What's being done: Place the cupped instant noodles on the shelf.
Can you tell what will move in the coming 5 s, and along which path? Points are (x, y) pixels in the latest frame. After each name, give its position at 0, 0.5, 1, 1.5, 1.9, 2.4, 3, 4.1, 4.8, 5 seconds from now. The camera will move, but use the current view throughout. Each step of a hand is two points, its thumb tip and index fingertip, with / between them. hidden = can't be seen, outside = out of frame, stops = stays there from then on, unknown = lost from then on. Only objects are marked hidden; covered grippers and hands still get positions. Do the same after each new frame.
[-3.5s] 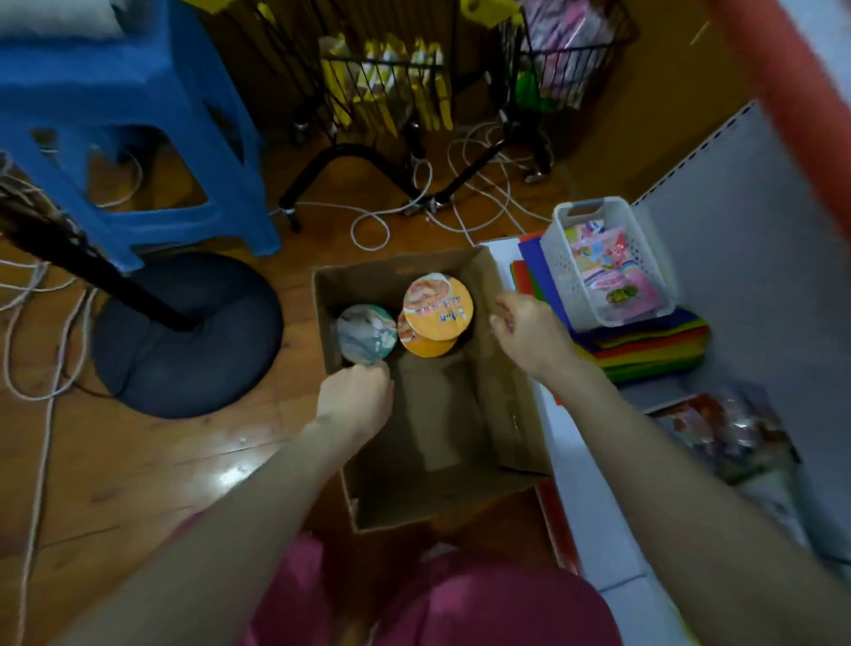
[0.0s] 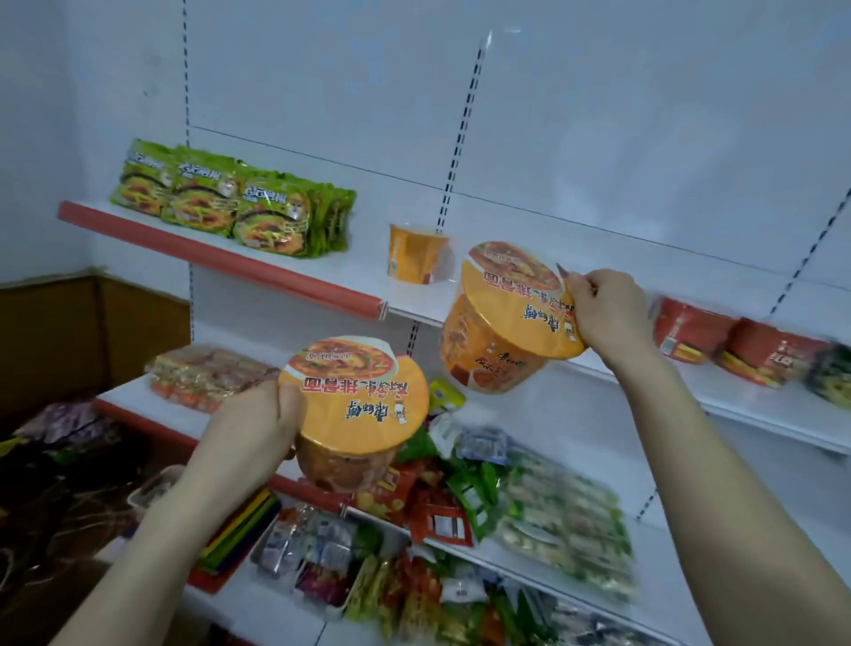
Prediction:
orange noodle cup: (354, 416) (419, 234) (440, 160) (461, 184) (458, 215) stops
orange noodle cup: (509, 320) (553, 324) (483, 277) (476, 270) stops
left hand: (290, 373)/(290, 417) (365, 196)/(381, 233) (396, 130)/(406, 158) (423, 151)/(428, 177) (428, 177)/(430, 199) (432, 157)/(424, 187) (360, 280)/(339, 290) outside outside outside
right hand: (580, 265)/(579, 298) (609, 283)/(611, 312) (524, 254)/(519, 261) (511, 250)/(506, 255) (512, 242)/(509, 254) (510, 226)/(512, 238) (366, 215)/(364, 225) outside (45, 623)/(50, 627) outside

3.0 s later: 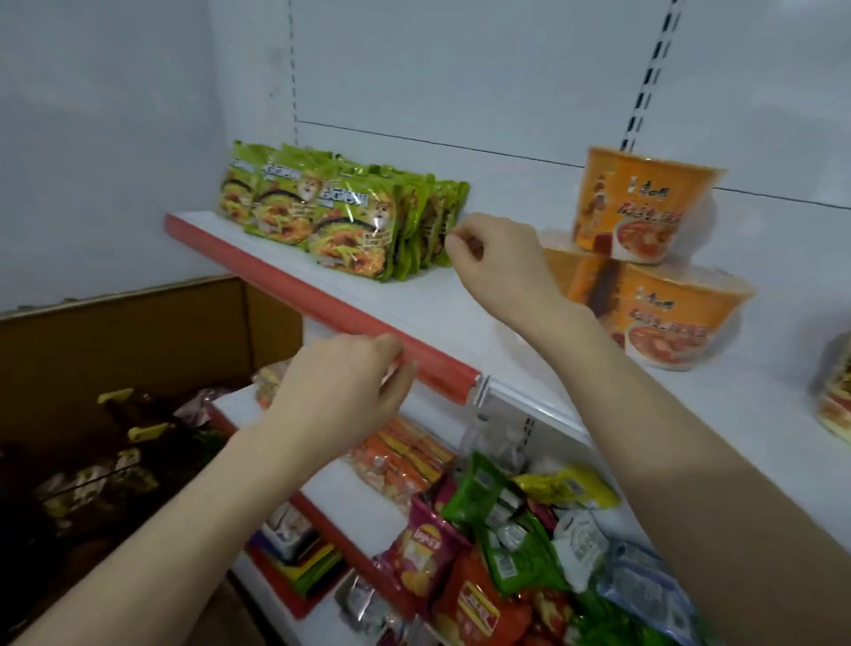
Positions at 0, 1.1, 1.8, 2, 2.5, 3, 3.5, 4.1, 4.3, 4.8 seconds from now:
green and yellow noodle cup: hidden outside outside outside outside (126, 612) (56, 489) outside (18, 423) hidden
left hand: (424, 357)/(398, 359) outside outside outside outside outside (85, 536)/(31, 520) (7, 505)/outside (22, 556)/(57, 457) unknown
right hand: (455, 228)/(453, 243) (59, 500)/(72, 497) (149, 616)/(154, 619) outside/(152, 644) outside (155, 577)/(165, 583) (95, 446)/(117, 462) (48, 345)/(101, 378) (115, 346)/(147, 406) unknown

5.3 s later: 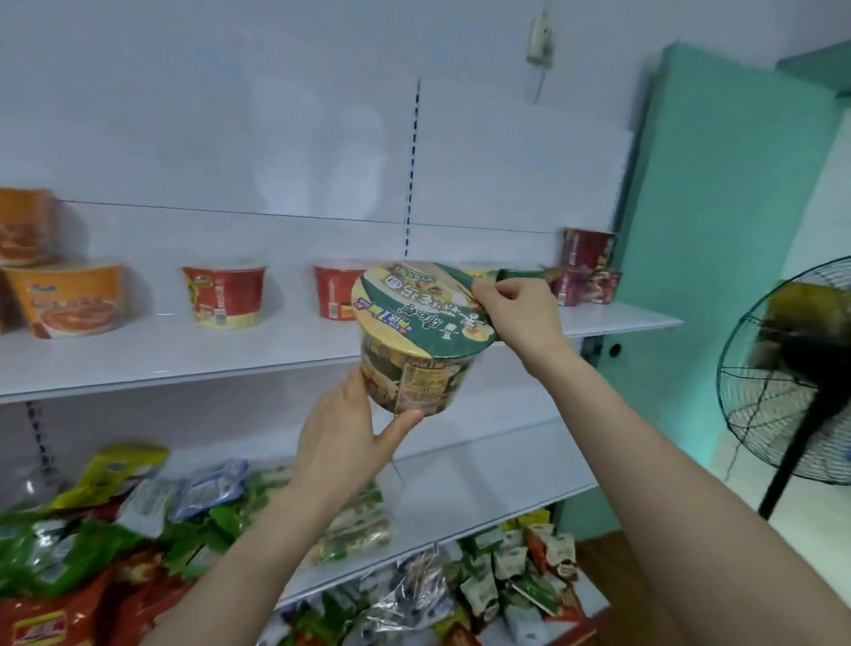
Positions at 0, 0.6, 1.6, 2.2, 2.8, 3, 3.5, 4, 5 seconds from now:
green and yellow noodle cup: (422, 336) (546, 269) (509, 243) (505, 245) stops
left hand: (427, 407)/(383, 370) (535, 323)/(504, 305) (544, 334)/(506, 320) (540, 336)/(505, 319) (552, 335)/(506, 327) (542, 329)/(515, 320) (614, 331)/(590, 327) (629, 303)/(609, 300) (581, 276)/(579, 270)
right hand: (475, 279)/(487, 316) (582, 245)/(577, 265) (526, 226)/(529, 226) (523, 229)/(527, 229) (540, 244)/(533, 249) (543, 277)/(538, 276) (622, 300)/(618, 296) (650, 275)/(645, 274) (604, 245)/(608, 230)

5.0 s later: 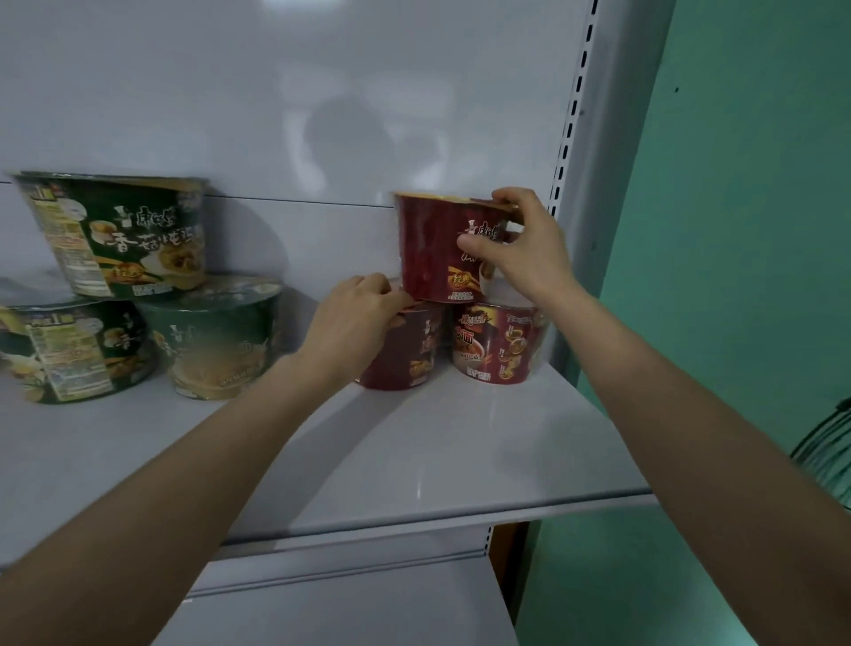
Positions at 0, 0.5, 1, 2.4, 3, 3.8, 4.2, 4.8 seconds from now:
dark red noodle cup: (451, 248) (466, 237) (465, 235) (423, 221) (422, 219) (419, 217) (426, 212) (431, 210)
dark red noodle cup: (499, 341) (499, 341) (499, 341) (499, 341) (519, 342) (499, 334) stops
left hand: (392, 316)/(403, 299) (413, 316)/(417, 290) (402, 315)/(409, 290) (432, 248)/(386, 219) (433, 247)/(388, 219) (431, 247)/(388, 217) (437, 241)/(393, 214) (447, 242)/(401, 213)
right hand: (458, 236)/(491, 194) (476, 225)/(509, 182) (478, 222)/(511, 181) (521, 276)/(524, 244) (526, 342)/(518, 292) (521, 332)/(508, 293) (512, 319)/(505, 296) (503, 318)/(499, 293)

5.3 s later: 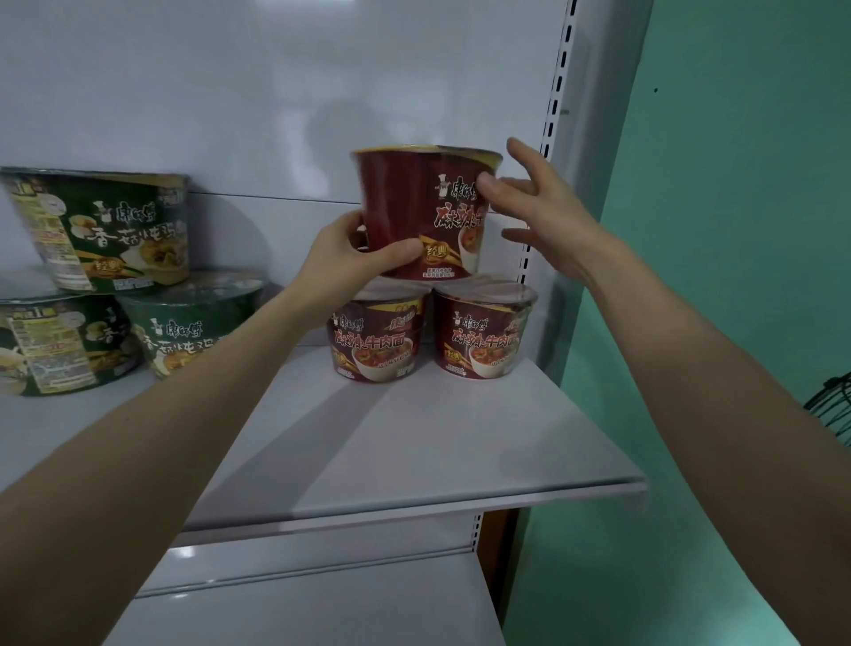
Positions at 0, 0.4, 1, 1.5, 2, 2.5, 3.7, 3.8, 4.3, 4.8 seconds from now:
green and yellow noodle cup: (60, 338) (60, 338) (60, 338) (60, 338) (60, 338) (60, 338) (60, 338) (60, 338) (60, 338) (37, 334)
dark red noodle cup: (425, 213) (427, 220) (432, 225) (433, 242) stops
left hand: (423, 242)/(400, 221) (436, 244)/(396, 220) (416, 304)/(406, 288) (437, 428)/(435, 396) (435, 430)/(434, 398) (435, 429)/(433, 398) (402, 441)/(381, 416) (345, 447)/(339, 411) outside/(27, 418) outside
right hand: (474, 177)/(500, 146) (449, 184)/(480, 160) (465, 201)/(476, 169) (467, 227)/(477, 210) (469, 223)/(469, 211) (468, 223)/(469, 209) (406, 265)/(402, 258) (357, 270)/(356, 256) (120, 238)/(140, 218) (21, 206)/(94, 139)

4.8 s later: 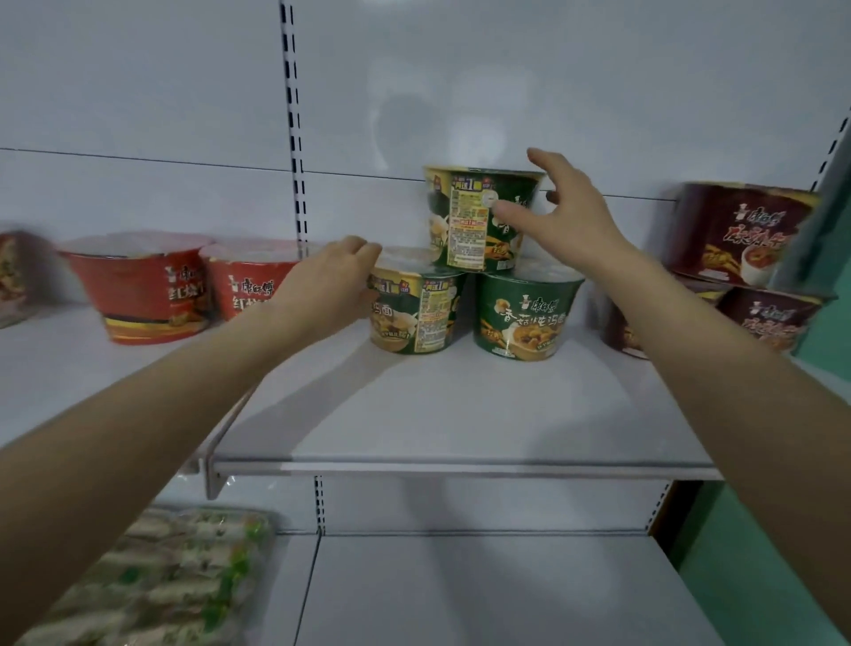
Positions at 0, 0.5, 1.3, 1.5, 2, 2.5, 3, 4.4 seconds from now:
green and yellow noodle cup: (480, 218) (480, 201) (480, 210) (481, 210) (479, 179) (452, 177) (461, 181) (473, 174)
left hand: (377, 285)/(377, 245) (426, 287)/(414, 259) (409, 295)/(408, 265) (409, 297)/(408, 266) (496, 203)/(454, 174) (467, 197)/(431, 179) (477, 203)/(439, 182) (481, 198)/(446, 176)
right hand: (495, 199)/(530, 144) (494, 176)/(518, 150) (492, 184)/(514, 155) (492, 185)/(514, 154) (505, 151)/(527, 121) (563, 287)/(547, 258) (554, 296)/(542, 269) (548, 224)/(554, 189)

